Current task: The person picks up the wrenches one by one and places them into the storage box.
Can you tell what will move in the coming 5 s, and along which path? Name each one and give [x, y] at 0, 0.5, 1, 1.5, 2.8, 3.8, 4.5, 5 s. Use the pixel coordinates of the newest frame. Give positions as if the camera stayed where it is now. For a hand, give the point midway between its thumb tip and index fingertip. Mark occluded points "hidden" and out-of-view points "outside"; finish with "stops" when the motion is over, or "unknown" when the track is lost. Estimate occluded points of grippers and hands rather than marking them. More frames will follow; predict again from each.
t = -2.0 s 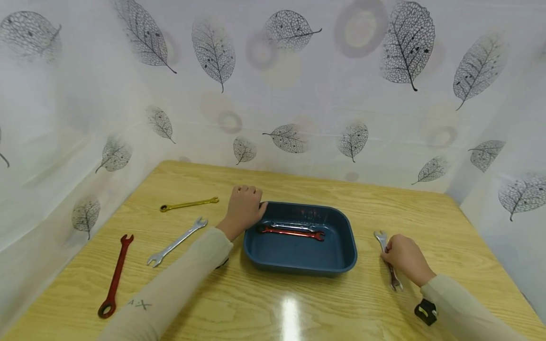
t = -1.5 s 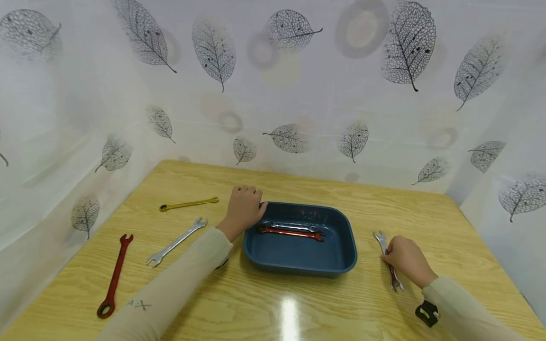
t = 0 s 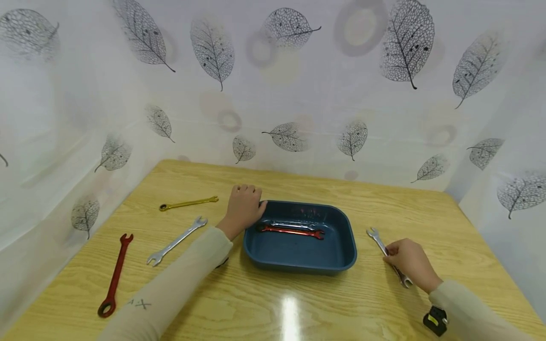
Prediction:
silver double open-end wrench: [389, 257] [389, 256] [389, 256] [389, 256] [395, 253] [396, 251] [398, 244] [395, 236]
right hand: [384, 259] [386, 259] [387, 258] [388, 260] [392, 256] [393, 253] [396, 247] [395, 241]

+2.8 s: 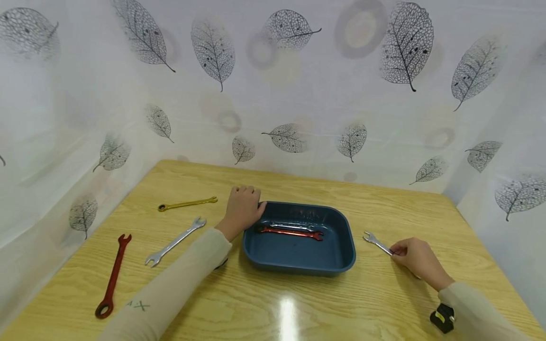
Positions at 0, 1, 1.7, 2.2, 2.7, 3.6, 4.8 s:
silver double open-end wrench: [393, 255] [395, 253] [397, 245] [394, 238] [388, 230] [358, 216] [312, 219]
right hand: [391, 258] [391, 254] [394, 248] [394, 242] [388, 234] [358, 220] [310, 222]

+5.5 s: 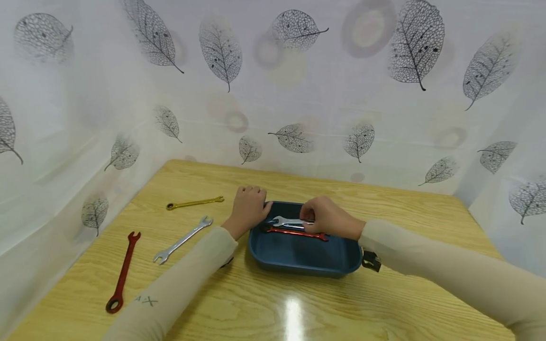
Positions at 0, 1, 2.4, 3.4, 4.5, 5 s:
silver double open-end wrench: [304, 223] [299, 229] [300, 236] [298, 240] stops
right hand: [302, 225] [292, 231] [298, 237] stops

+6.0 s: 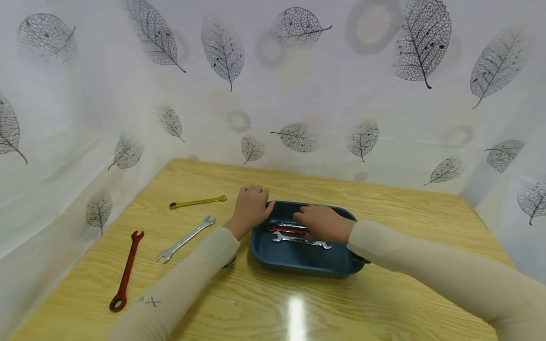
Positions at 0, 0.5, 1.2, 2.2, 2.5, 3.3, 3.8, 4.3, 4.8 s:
right hand: [302, 234] [308, 224] [350, 201] [349, 209] stops

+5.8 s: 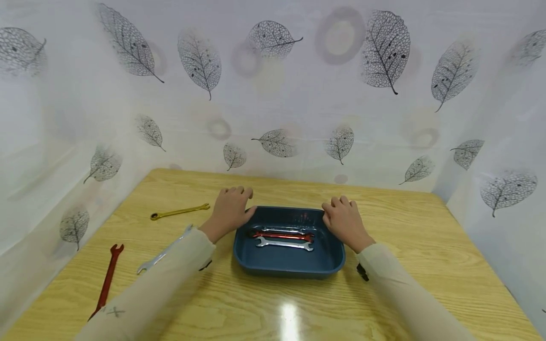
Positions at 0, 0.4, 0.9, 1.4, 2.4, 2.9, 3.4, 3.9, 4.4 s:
left hand: [252, 203] [247, 204] [235, 205] [208, 202] [162, 218] [161, 231] [170, 233] stops

